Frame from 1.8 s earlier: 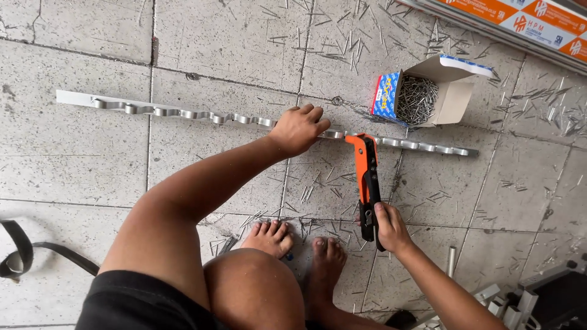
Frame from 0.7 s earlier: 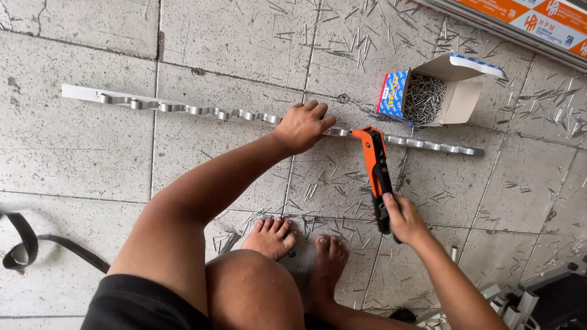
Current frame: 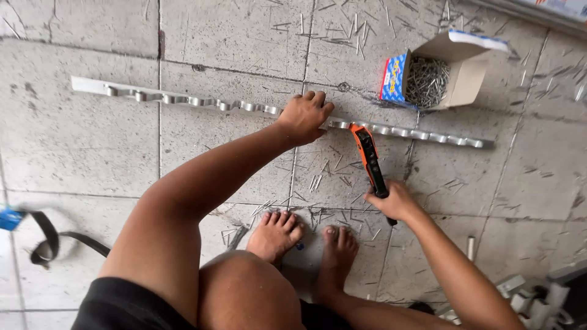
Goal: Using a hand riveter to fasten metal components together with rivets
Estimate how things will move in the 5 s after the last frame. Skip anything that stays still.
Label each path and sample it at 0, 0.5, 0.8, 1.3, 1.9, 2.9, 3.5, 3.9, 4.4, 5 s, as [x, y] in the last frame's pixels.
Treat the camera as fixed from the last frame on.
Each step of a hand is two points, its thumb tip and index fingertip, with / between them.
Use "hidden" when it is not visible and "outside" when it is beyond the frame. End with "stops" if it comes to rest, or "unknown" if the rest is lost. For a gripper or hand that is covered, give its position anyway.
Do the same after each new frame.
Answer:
orange and black hand riveter: [371, 168] [375, 174] [378, 171] [392, 168] [382, 162] [380, 171] [385, 178] [378, 170] [394, 186] [377, 167]
aluminum bar with wavy strip: [279, 112] [331, 130] stops
left hand: [321, 132]/[324, 111] [259, 137]/[274, 112] [288, 136]/[285, 95] [324, 161]/[316, 127] [385, 241]/[371, 221] [368, 126]/[382, 150] [371, 129]/[386, 153] [350, 130]/[380, 152] [366, 130]/[385, 153] [377, 130]/[380, 149]
right hand: [366, 197]/[372, 197] [372, 206]/[376, 204] [372, 204]/[377, 200] [395, 189]/[394, 195] [377, 198]/[384, 194] [388, 226]/[393, 218] [387, 230]/[400, 236] [374, 211]/[386, 205] [412, 236]/[413, 226] [372, 201]/[380, 204]

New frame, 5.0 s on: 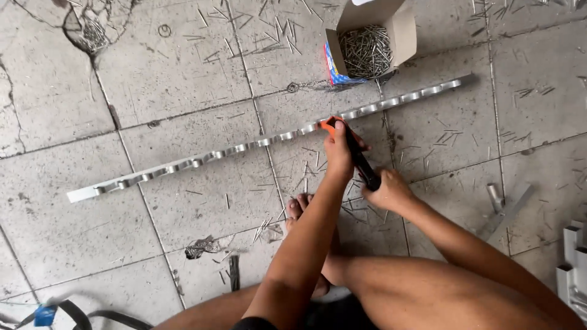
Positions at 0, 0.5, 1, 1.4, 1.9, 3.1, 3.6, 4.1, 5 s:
orange and black hand riveter: [354, 152] [353, 151] [358, 151] [364, 158] [368, 162] [362, 147] [347, 131] [315, 159] [316, 176]
left hand: [336, 119]/[349, 135] [330, 114]/[345, 129] [329, 115]/[347, 127] [332, 117]/[351, 131] [336, 118]/[348, 131] [339, 111]/[355, 127] [363, 148]/[356, 103] [330, 165]/[306, 149] [312, 178]/[305, 170]
right hand: [364, 186]/[374, 186] [358, 186]/[373, 192] [363, 190]/[379, 191] [381, 202]/[396, 205] [397, 211]/[418, 212] [367, 181]/[384, 191] [392, 176]/[383, 154] [360, 47]/[349, 38] [309, 176]/[303, 171]

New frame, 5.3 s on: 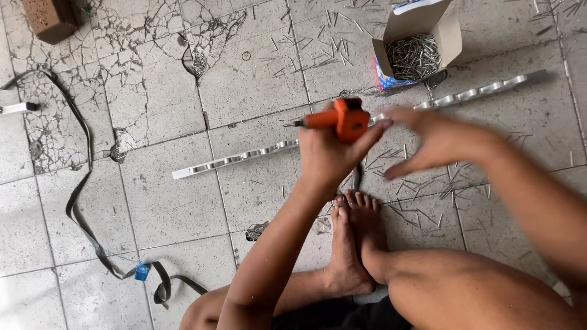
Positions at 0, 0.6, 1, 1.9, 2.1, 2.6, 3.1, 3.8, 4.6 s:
orange and black hand riveter: [349, 128] [402, 138] [389, 148] [397, 151] [404, 135] [406, 139] [399, 152] [401, 167] [389, 158]
aluminum bar with wavy strip: [374, 120] [374, 120] [374, 120] [313, 138] [318, 139] [313, 137] [320, 139] [290, 169] [290, 169]
small silver rivet: [290, 125] [380, 103] [348, 114] hidden hidden hidden hidden hidden hidden
left hand: [398, 123]/[353, 120] [411, 152]/[386, 136] [372, 149]/[366, 142] [355, 159]/[346, 134] [359, 157]/[343, 131] [350, 149]/[346, 142] [358, 149]/[354, 140] [336, 131]/[371, 131] [331, 130]/[366, 132]
right hand: [391, 179]/[382, 127] [381, 195]/[377, 181] [398, 193]/[408, 193] [416, 164]/[427, 184] [424, 139]/[445, 156] [410, 142]/[434, 166] [403, 178]/[420, 182] [430, 190]/[443, 190] [403, 185]/[412, 177]

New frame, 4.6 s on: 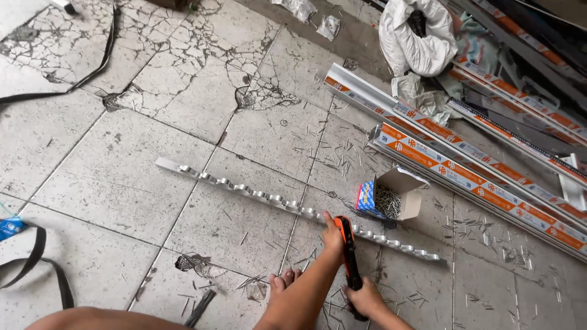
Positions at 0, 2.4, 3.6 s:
left hand: [324, 214]/[346, 230] [337, 216]/[355, 233] [330, 214]/[350, 230]
right hand: [348, 290]/[356, 288] [379, 297]/[373, 285] [359, 304]/[362, 306]

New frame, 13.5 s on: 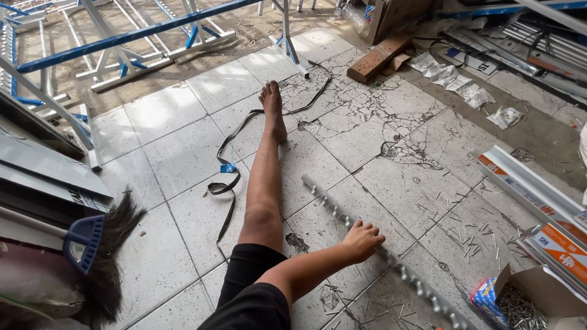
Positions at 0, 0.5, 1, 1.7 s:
aluminum bar with wavy strip: [385, 254] [377, 267] [422, 286] [420, 304]
left hand: [276, 87]/[270, 76] [276, 85]/[269, 72] [370, 264]/[374, 249] [378, 281]/[379, 270]

